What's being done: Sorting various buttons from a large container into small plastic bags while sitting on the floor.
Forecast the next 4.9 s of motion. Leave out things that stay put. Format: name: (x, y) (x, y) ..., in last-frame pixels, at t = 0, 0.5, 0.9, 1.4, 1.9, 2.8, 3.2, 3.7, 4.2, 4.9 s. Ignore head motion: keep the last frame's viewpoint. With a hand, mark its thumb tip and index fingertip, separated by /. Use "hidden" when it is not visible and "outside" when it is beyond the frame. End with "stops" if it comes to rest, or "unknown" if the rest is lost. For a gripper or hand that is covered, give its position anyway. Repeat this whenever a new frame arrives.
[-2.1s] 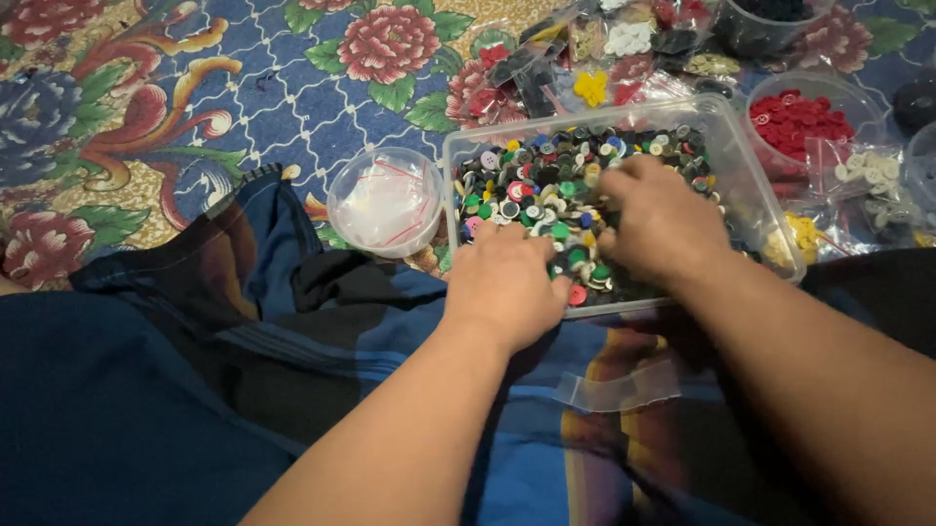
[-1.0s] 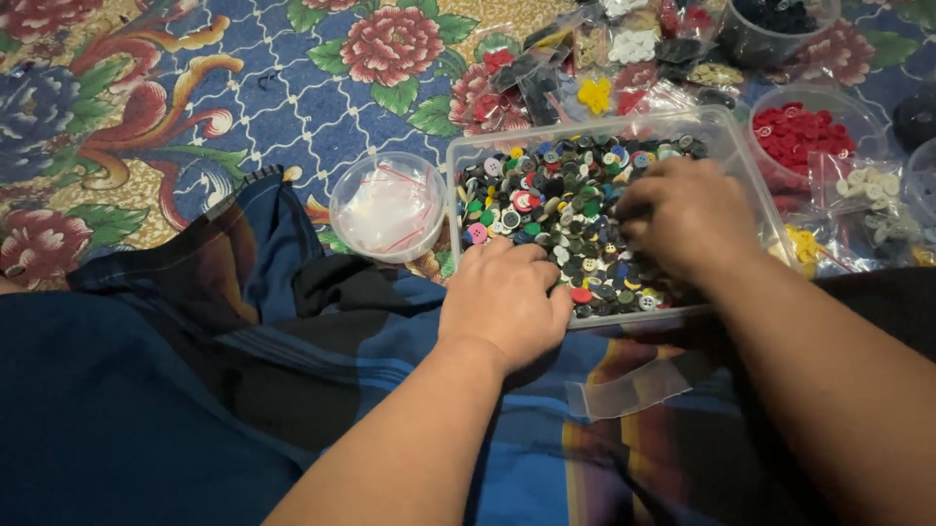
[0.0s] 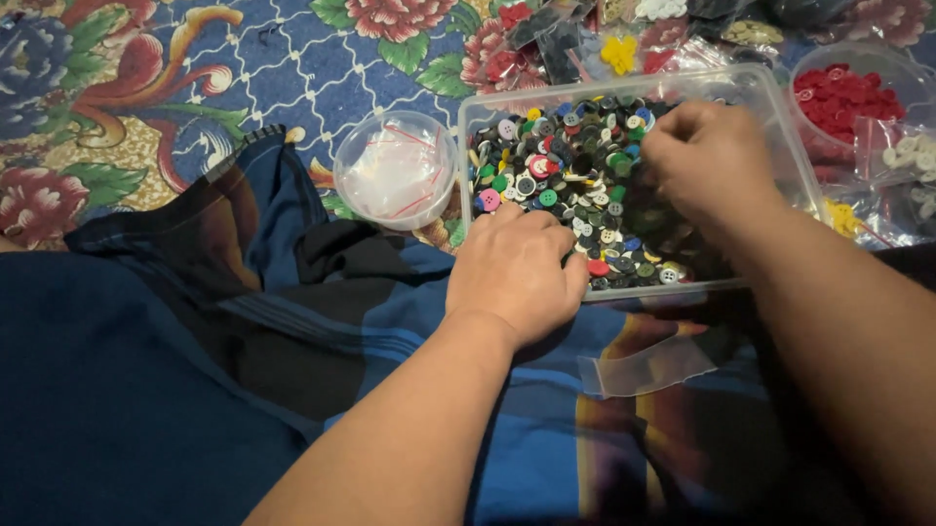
small clear zip bag: hidden hidden hidden hidden hidden hidden (611, 172) (590, 174) (600, 173) (601, 193)
left hand: (575, 253)/(562, 254) (577, 252)/(562, 251) (577, 255)/(561, 252) (580, 256)/(563, 253) (554, 222)/(552, 226) (411, 141)/(408, 164) (588, 189)/(595, 176) (581, 193)/(580, 182) (568, 191)/(576, 180) (575, 196)/(575, 187)
right hand: (656, 144)/(650, 152) (585, 170)/(579, 143) (595, 154)/(589, 145) (631, 117)/(628, 112) (592, 146)/(592, 144) (620, 153)/(635, 155) (670, 148)/(669, 145) (735, 98)/(717, 108) (702, 112)/(684, 125) (619, 178)/(621, 192)

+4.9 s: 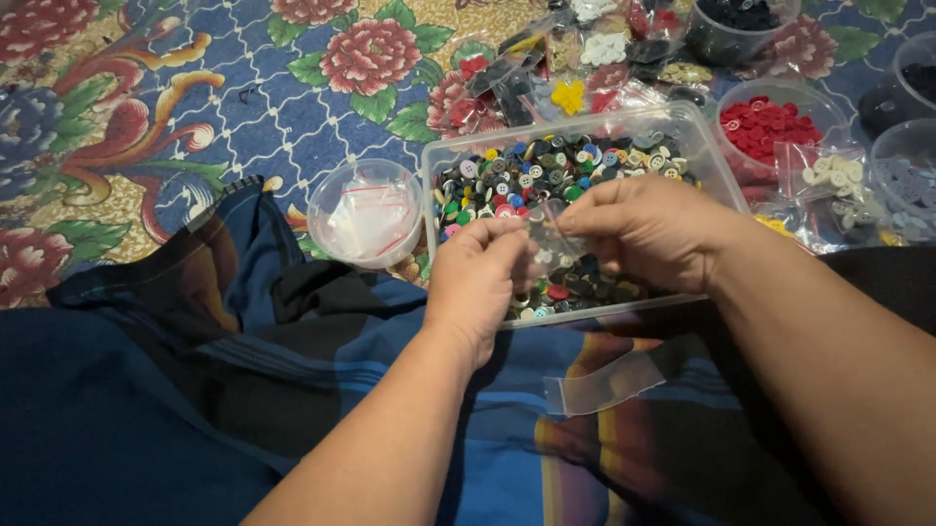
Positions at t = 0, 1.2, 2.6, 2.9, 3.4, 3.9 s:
small clear zip bag: (547, 234) (558, 249) (557, 260) (552, 265) (548, 259) (535, 255)
left hand: (523, 238)/(524, 229) (586, 275)/(556, 227) (565, 279)/(548, 259) (572, 269)/(551, 263) (578, 268)/(544, 264) (552, 262)/(534, 245)
right hand: (561, 221)/(565, 233) (568, 241)/(583, 247) (574, 248)/(565, 251) (567, 257)/(554, 258) (570, 246)/(554, 249) (542, 262)/(549, 274)

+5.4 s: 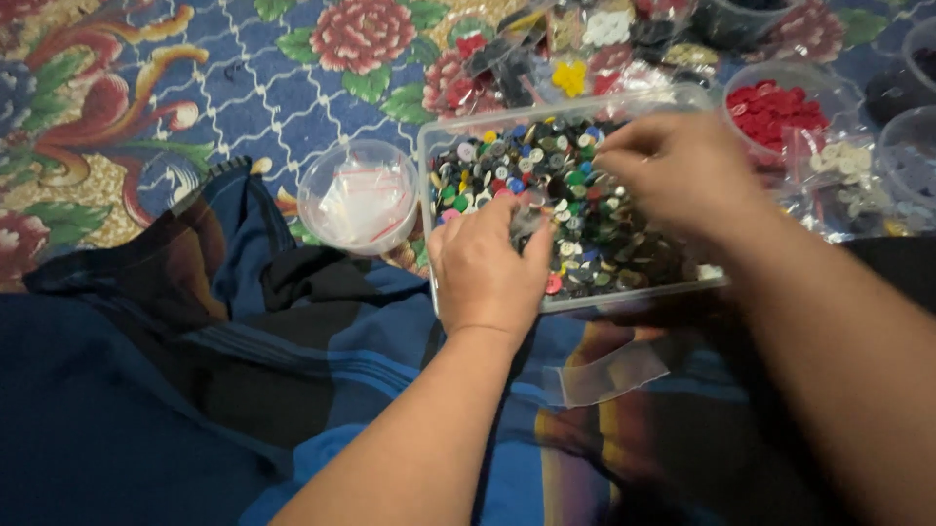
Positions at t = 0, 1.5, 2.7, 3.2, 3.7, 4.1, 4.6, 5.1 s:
small clear zip bag: (528, 219) (516, 205) (514, 206) (513, 207) (517, 207) (505, 197) (497, 196) (488, 185)
left hand: (544, 230)/(519, 210) (529, 225)/(501, 186) (523, 223)/(502, 188) (520, 223)/(505, 193) (523, 224)/(507, 191) (509, 220)/(492, 179) (513, 212)/(483, 179) (458, 155)/(446, 163)
right hand: (602, 169)/(604, 159) (599, 160)/(592, 145) (607, 195)/(597, 164) (564, 199)/(564, 201) (539, 190)/(536, 197) (571, 225)/(573, 211) (594, 195)/(593, 203) (574, 191)/(575, 189)

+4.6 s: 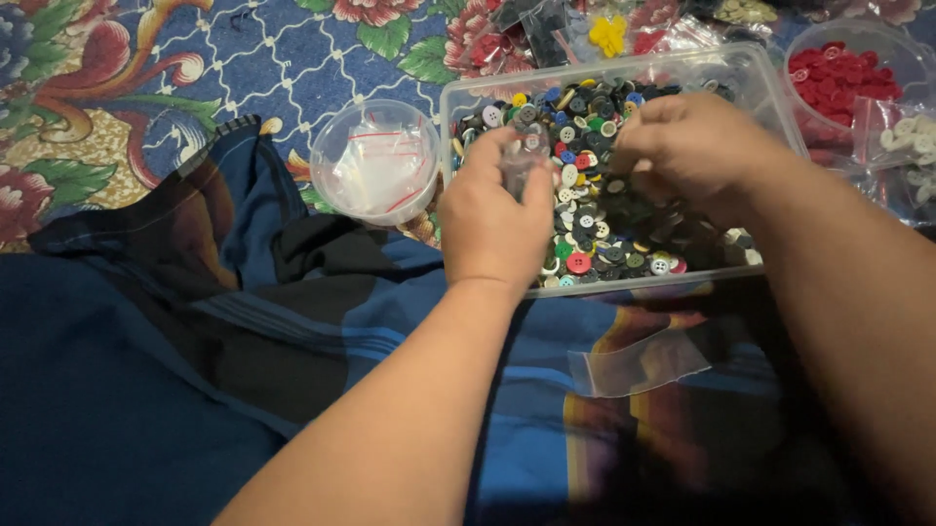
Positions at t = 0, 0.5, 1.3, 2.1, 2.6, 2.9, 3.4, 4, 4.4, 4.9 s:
small clear zip bag: (525, 155) (515, 144) (500, 150) (540, 176) (536, 170) (534, 168) (534, 169) (541, 171) stops
left hand: (541, 171)/(511, 137) (487, 109)/(472, 121) (508, 163)/(489, 138) (530, 194)/(522, 167) (528, 191)/(519, 170) (523, 194)/(512, 161) (525, 192)/(516, 170) (533, 195)/(519, 169) (539, 199)/(529, 173) (544, 188)/(526, 167)
right hand: (626, 158)/(624, 166) (605, 153)/(606, 151) (572, 177)/(570, 169) (572, 161)/(552, 163) (543, 148)/(549, 137) (591, 131)/(602, 130) (546, 148)/(556, 138) (581, 144)/(586, 159) (553, 185)/(549, 186) (570, 123)/(561, 133)

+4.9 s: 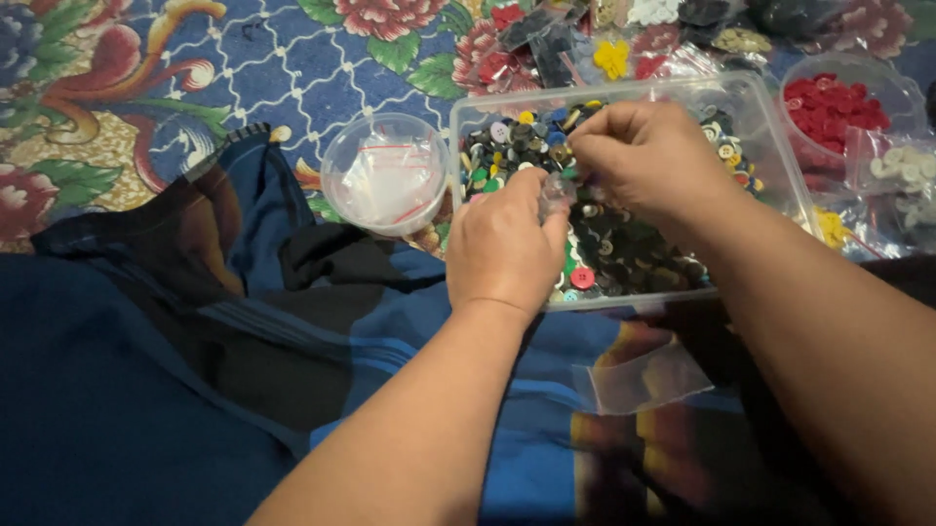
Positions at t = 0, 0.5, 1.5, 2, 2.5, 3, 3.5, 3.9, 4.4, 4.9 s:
small clear zip bag: (554, 194) (551, 193) (592, 204) (592, 183) (535, 188) (540, 186) (580, 185) (585, 190) (561, 181) (571, 183)
left hand: (556, 208)/(538, 187) (548, 218)/(528, 178) (591, 220)/(586, 199) (591, 205)/(582, 163) (540, 206)/(530, 173) (538, 207)/(527, 167) (583, 205)/(569, 168) (584, 211)/(570, 170) (570, 193)/(549, 164) (574, 204)/(553, 164)
right hand: (583, 146)/(573, 155) (556, 137)/(554, 137) (612, 206)/(606, 194) (663, 157)/(659, 150) (614, 140)/(613, 122) (651, 121)/(645, 133) (661, 111)/(661, 126) (696, 114)/(706, 97) (684, 130)/(681, 119) (627, 151)/(644, 143)

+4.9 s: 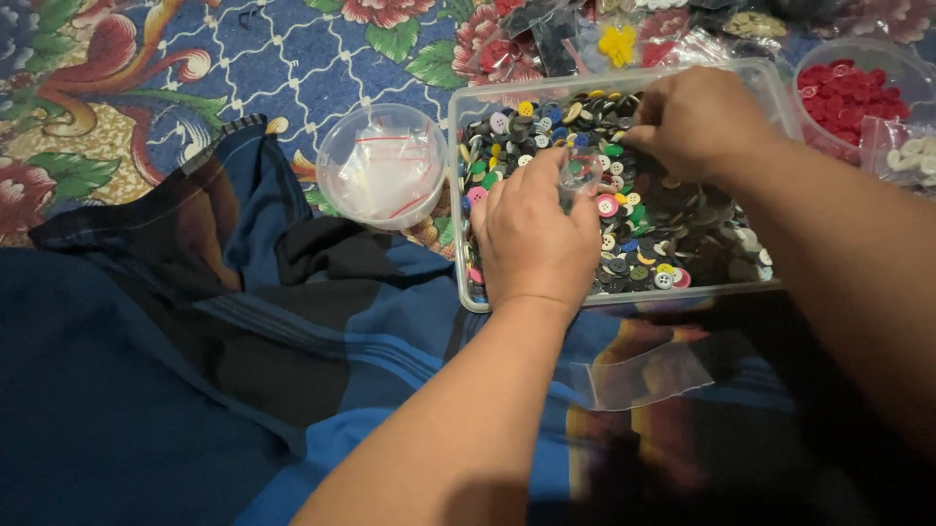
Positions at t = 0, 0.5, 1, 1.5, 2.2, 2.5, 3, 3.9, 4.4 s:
small clear zip bag: (579, 174) (588, 181) (586, 182) (587, 182) (591, 186) (591, 182) (593, 185) (551, 161) (557, 163)
left hand: (582, 196)/(561, 153) (584, 204)/(569, 165) (582, 201)/(575, 171) (585, 200)/(575, 169) (587, 202)/(579, 174) (589, 201)/(583, 181) (588, 198)/(580, 177) (562, 184)/(531, 137) (566, 185)/(537, 143)
right hand: (634, 141)/(652, 133) (601, 163)/(606, 173) (657, 125)/(651, 128) (666, 125)/(679, 133) (674, 105)/(681, 103) (651, 131)/(657, 117) (623, 151)/(621, 151) (638, 186)/(633, 146) (651, 160)/(622, 114)

